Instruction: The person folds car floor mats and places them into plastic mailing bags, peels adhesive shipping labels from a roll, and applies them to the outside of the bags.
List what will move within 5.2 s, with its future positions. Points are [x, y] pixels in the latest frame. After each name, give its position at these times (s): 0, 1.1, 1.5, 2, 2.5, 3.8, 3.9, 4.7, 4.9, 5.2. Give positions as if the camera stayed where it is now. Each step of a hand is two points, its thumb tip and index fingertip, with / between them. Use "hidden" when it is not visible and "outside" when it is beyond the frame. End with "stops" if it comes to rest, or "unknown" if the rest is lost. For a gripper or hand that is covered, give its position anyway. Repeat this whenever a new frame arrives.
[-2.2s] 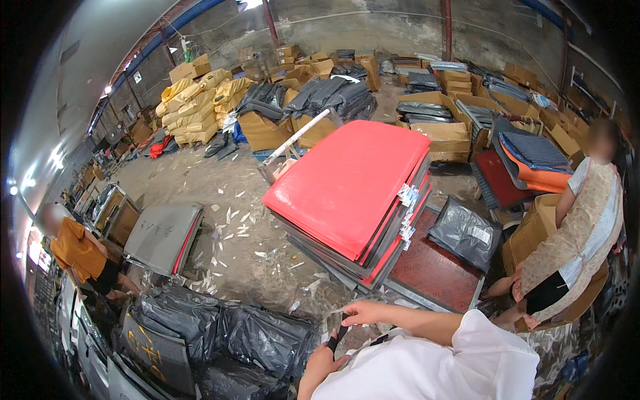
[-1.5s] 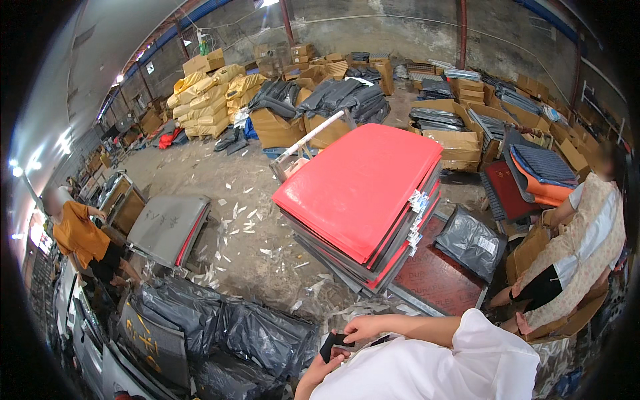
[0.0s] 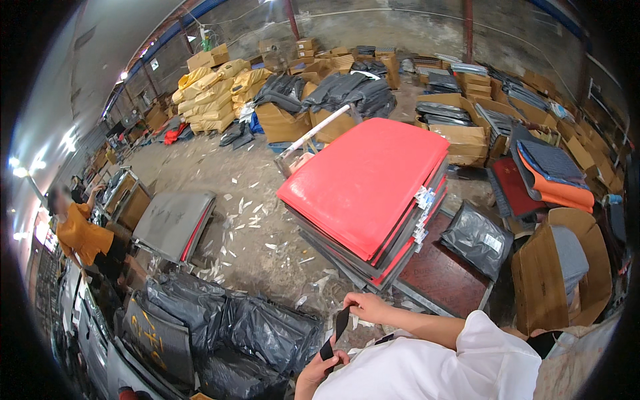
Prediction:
left hand: [338, 356]/[343, 339] [342, 353]/[327, 332] [362, 352]/[355, 349] [349, 355]/[346, 349] [351, 360]/[353, 356] [335, 353]/[337, 348] [333, 353]/[336, 348] [306, 399]/[310, 391] outside outside
right hand: [351, 310]/[347, 306] [352, 346]/[351, 344] [344, 334]/[331, 331] [350, 344]/[353, 339] [342, 337]/[341, 338] [337, 344]/[346, 345] [340, 348]/[341, 349] [304, 371]/[300, 372] [277, 384]/[273, 389] [198, 382]/[214, 391]

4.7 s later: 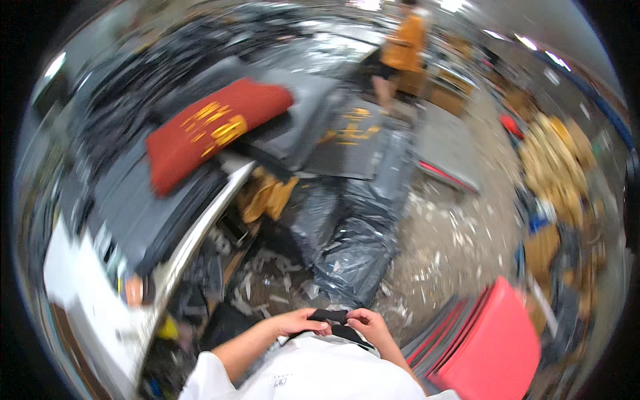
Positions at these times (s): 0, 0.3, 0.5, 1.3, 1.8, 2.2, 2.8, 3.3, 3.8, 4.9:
gray chenille duster mitt: hidden hidden hidden hidden [166, 359] [166, 359] outside [244, 351] [295, 254] [145, 153]
dark red welcome mat with yellow lettering: [212, 128] [212, 128] [212, 128] [212, 128] [212, 128] [212, 128] [212, 128] [212, 128] [212, 128] [208, 143]
left hand: [325, 327]/[331, 329] [276, 331]/[286, 317] [261, 380]/[259, 372] outside outside outside outside [248, 369]/[228, 352] [261, 258]/[253, 229] [203, 169]/[197, 158]
right hand: [350, 321]/[348, 315] [342, 297]/[335, 291] [434, 287]/[427, 309] [321, 288]/[320, 329] [208, 366]/[209, 366] [190, 371]/[185, 367] [154, 385]/[153, 387] [275, 332]/[261, 320] [305, 261]/[301, 252] [154, 163]/[143, 160]

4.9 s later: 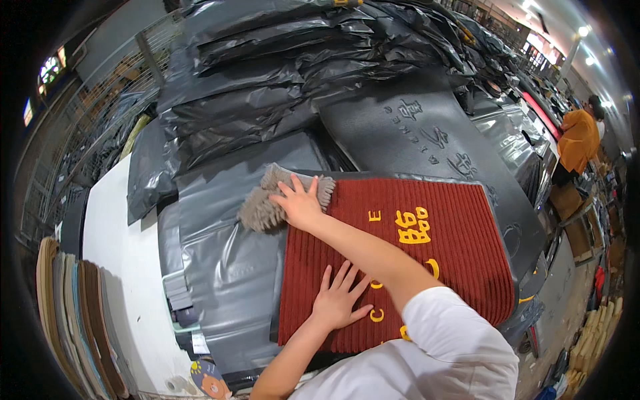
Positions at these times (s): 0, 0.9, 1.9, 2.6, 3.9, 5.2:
gray chenille duster mitt: [280, 197] [410, 179] [484, 164] [484, 164] [479, 148] outside
dark red welcome mat with yellow lettering: [392, 262] [388, 260] [389, 247] [391, 243] [401, 263] [386, 286]
left hand: [370, 305]/[367, 277] [358, 306]/[362, 278] [355, 313]/[358, 285] [354, 313]/[357, 284] [359, 297]/[363, 272] outside
right hand: [289, 215]/[272, 201] [427, 192]/[415, 169] [426, 182]/[423, 178] [427, 183]/[426, 180] [484, 159]/[487, 148] [367, 378]/[364, 370]

